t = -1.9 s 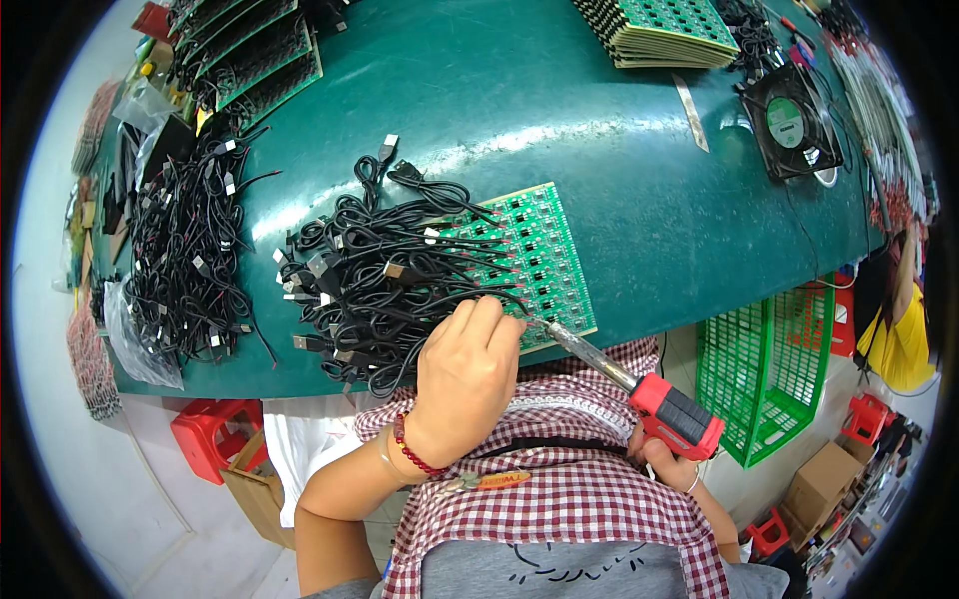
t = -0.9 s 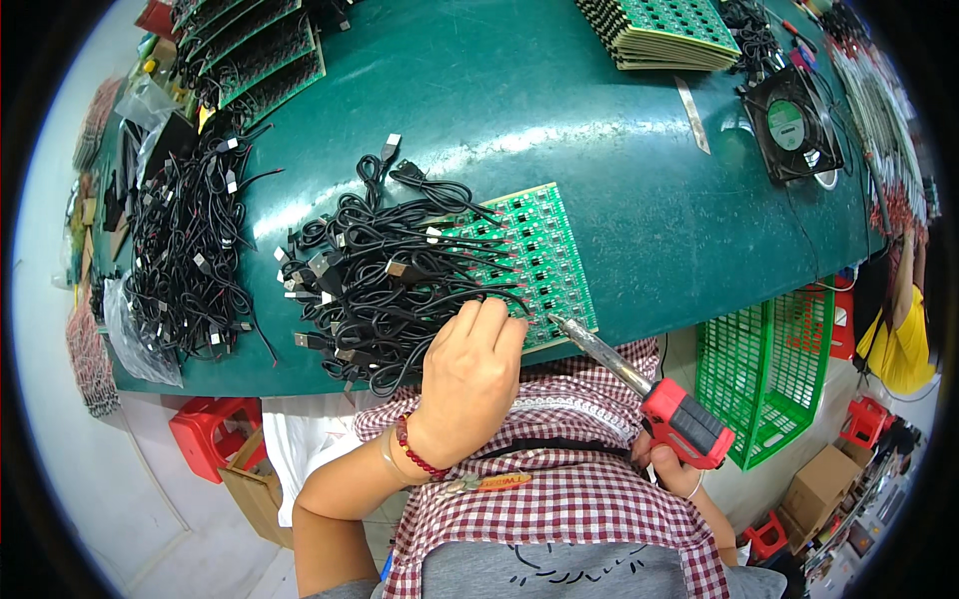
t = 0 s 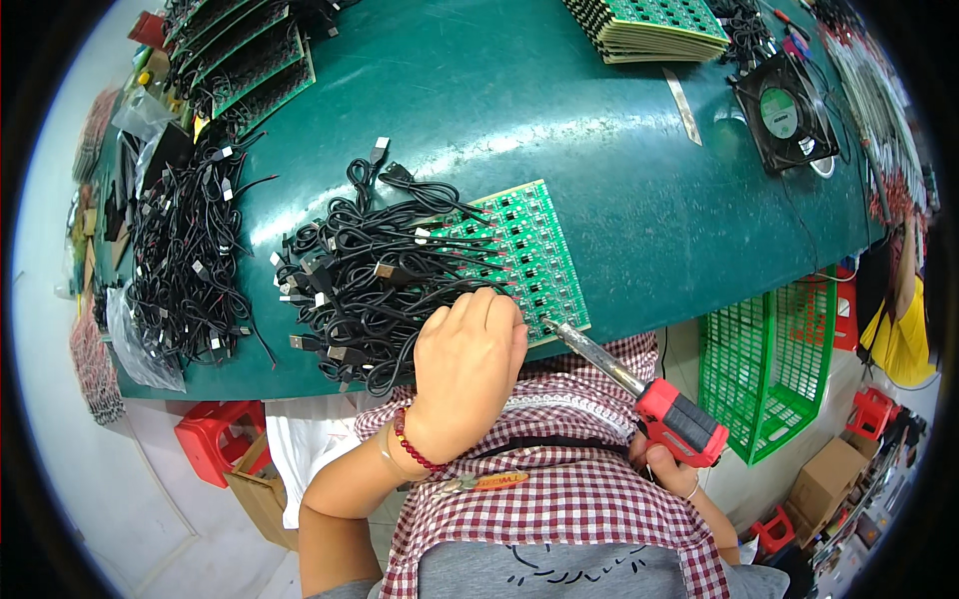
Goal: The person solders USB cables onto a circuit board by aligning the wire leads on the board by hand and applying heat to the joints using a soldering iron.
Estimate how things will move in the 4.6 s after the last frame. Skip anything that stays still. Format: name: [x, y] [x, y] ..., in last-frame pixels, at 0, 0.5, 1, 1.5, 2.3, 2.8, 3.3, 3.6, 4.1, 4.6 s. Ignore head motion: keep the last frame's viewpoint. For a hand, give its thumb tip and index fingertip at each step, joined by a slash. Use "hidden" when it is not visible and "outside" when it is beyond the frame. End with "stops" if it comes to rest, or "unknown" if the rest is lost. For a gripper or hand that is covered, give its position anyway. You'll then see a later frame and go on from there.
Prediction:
red soldering gun: [665, 410] [656, 413] [660, 415] [669, 408] [734, 349] [700, 340] [735, 331] [754, 326] stops
black USB cable: [437, 308] [438, 308] [438, 305] [438, 303] [410, 326] hidden hidden hidden hidden hidden
black USB cable: hidden hidden hidden hidden hidden [304, 292] [359, 259] [352, 250] [354, 273] [351, 272]
right hand: [642, 452]/[637, 447] [630, 454]/[629, 450] [632, 456]/[629, 452] [637, 449]/[633, 447] [719, 396]/[701, 356] [677, 380]/[658, 385] [718, 368]/[700, 341] [740, 361]/[719, 333] [745, 359]/[726, 329] [744, 355]/[720, 325]

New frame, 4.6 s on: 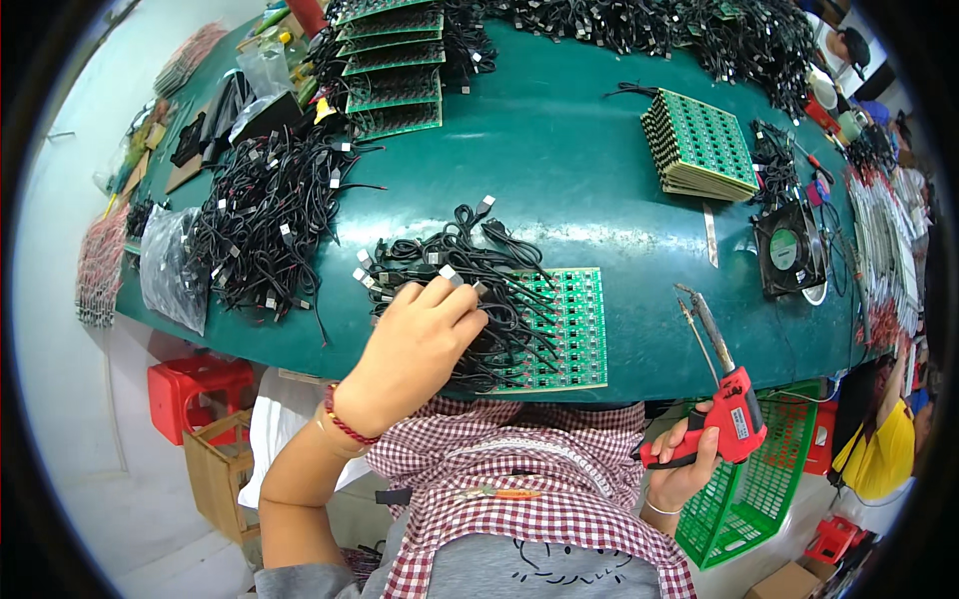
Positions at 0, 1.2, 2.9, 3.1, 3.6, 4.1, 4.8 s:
red soldering gun: [734, 401] [733, 398] [731, 404] [729, 403] [727, 411] [718, 418] [689, 457]
black USB cable: [442, 288] [441, 296] [442, 281] [487, 309] [467, 309] [470, 317] [459, 319]
left hand: [465, 338]/[479, 321] [468, 349]/[479, 347] [420, 259]/[424, 234] [461, 309]/[491, 289] [541, 359]/[560, 350] [545, 376]/[572, 357] [534, 391]/[555, 378]
right hand: [720, 427]/[705, 403] [719, 425]/[703, 401] [715, 429]/[702, 406] [715, 428]/[700, 405] [710, 436]/[697, 413] [703, 444]/[686, 422] [672, 487]/[662, 461]

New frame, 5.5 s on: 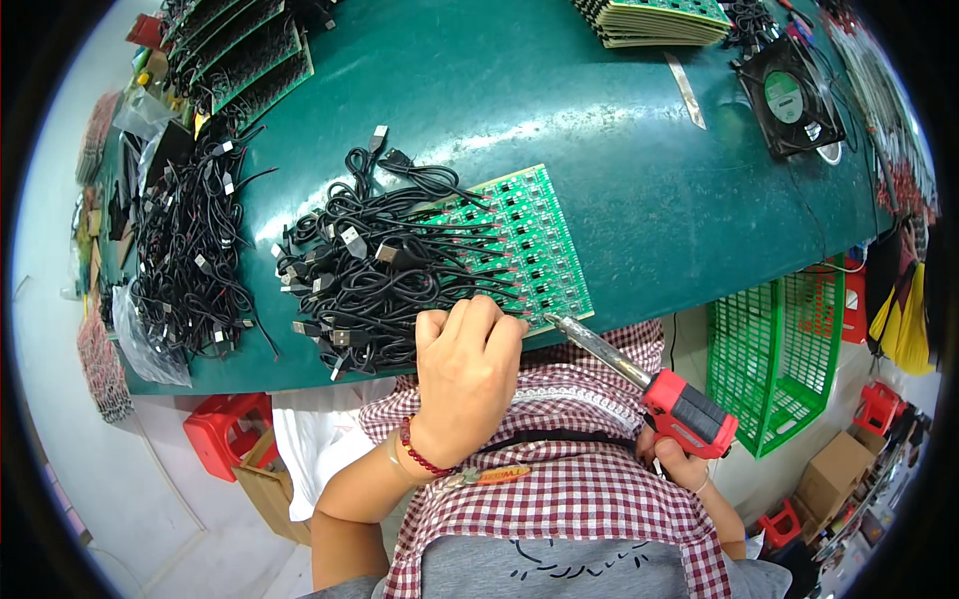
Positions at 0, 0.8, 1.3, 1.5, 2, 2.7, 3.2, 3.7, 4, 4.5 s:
right hand: [651, 449]/[643, 435] [642, 450]/[643, 439] [636, 452]/[638, 439] [639, 453]/[641, 438] [647, 452]/[645, 443] [642, 455]/[639, 448] [643, 453]/[640, 447] [638, 450]/[635, 445] stops

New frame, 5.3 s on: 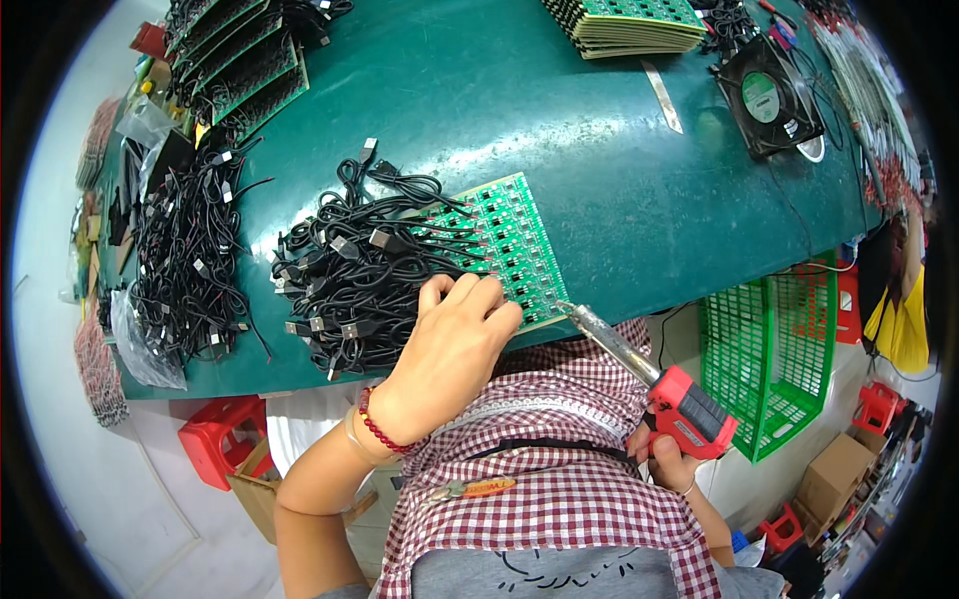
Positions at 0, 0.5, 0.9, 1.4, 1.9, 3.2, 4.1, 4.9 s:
red soldering gun: [679, 400] [688, 386] [732, 325] [750, 287] [757, 276] [660, 263] [732, 274] [658, 284]
black USB cable: hidden [221, 164] [204, 176] [209, 163] [237, 178] [542, 319] [462, 198] [459, 192]
left hand: [500, 333]/[502, 332] [471, 356]/[498, 332] [241, 170]/[234, 152] [253, 154]/[249, 145] [290, 129]/[305, 100] [590, 332]/[586, 299] [490, 190]/[508, 176] [491, 197]/[491, 186]
right hand: [658, 440]/[642, 428] [666, 425]/[649, 407] [723, 367]/[702, 337] [743, 327]/[723, 302] [748, 316]/[725, 290] [599, 334]/[617, 300] [693, 325]/[700, 287] [640, 333]/[637, 315]

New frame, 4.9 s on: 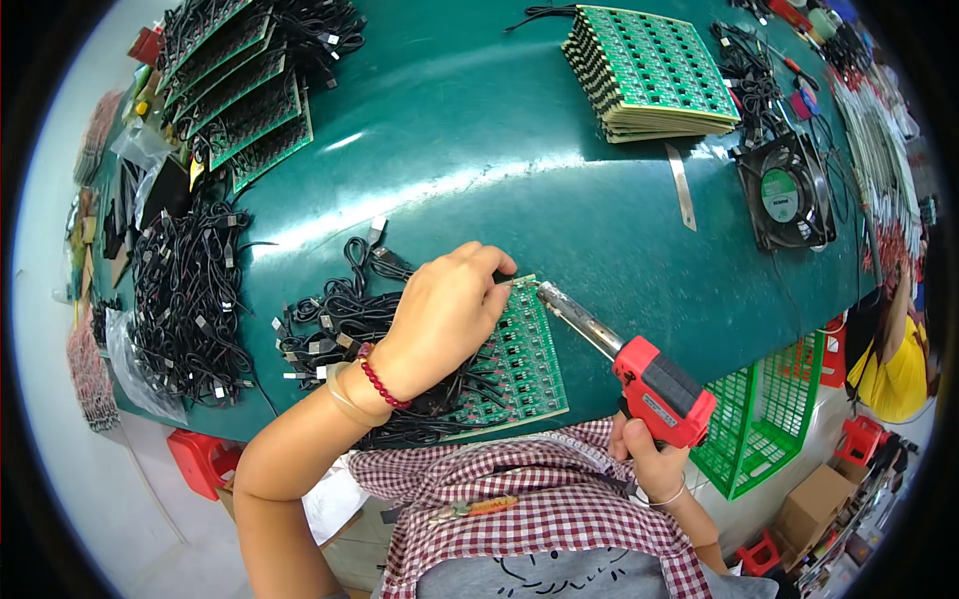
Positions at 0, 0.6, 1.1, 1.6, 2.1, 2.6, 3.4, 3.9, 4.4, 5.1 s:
red soldering gun: [647, 377] [644, 377] [647, 378] [647, 380] [671, 376] [665, 378] [669, 382] [659, 389] [636, 394] [633, 391]
right hand: [625, 424]/[625, 400] [620, 420]/[618, 427] [623, 421]/[620, 415] [622, 421]/[618, 428] [641, 424]/[643, 384] [633, 425]/[635, 387] [643, 425]/[643, 387] [632, 432]/[629, 402] [608, 438]/[606, 439] [611, 433]/[604, 422]

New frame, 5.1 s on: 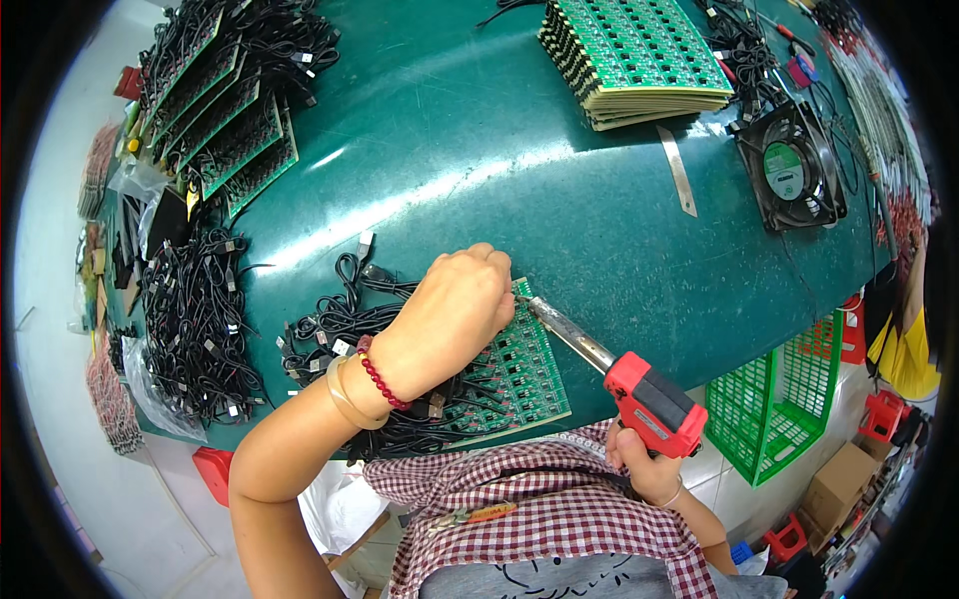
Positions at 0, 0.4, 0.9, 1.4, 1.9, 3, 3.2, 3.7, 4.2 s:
red soldering gun: [640, 389] [661, 387] [662, 392] [653, 392] [643, 390] [689, 384] [811, 389] [863, 312] [865, 360]
black USB cable: [468, 304] [468, 304] [463, 307] [462, 308] [469, 303] [476, 295] [468, 294] [449, 301] [429, 302]
left hand: [496, 293]/[491, 289] [497, 291]/[492, 289] [493, 294]/[488, 292] [494, 295]/[490, 290] [501, 298]/[496, 289] [505, 293]/[498, 286] [503, 295]/[500, 286] [488, 308]/[490, 284] [482, 278]/[484, 262]
right hand: [617, 434]/[611, 423] [634, 432]/[632, 401] [641, 437]/[627, 421] [631, 438]/[619, 436] [621, 436]/[614, 422] [659, 429]/[659, 391] [773, 420]/[763, 374] [843, 314]/[838, 304] [848, 364]/[853, 339]

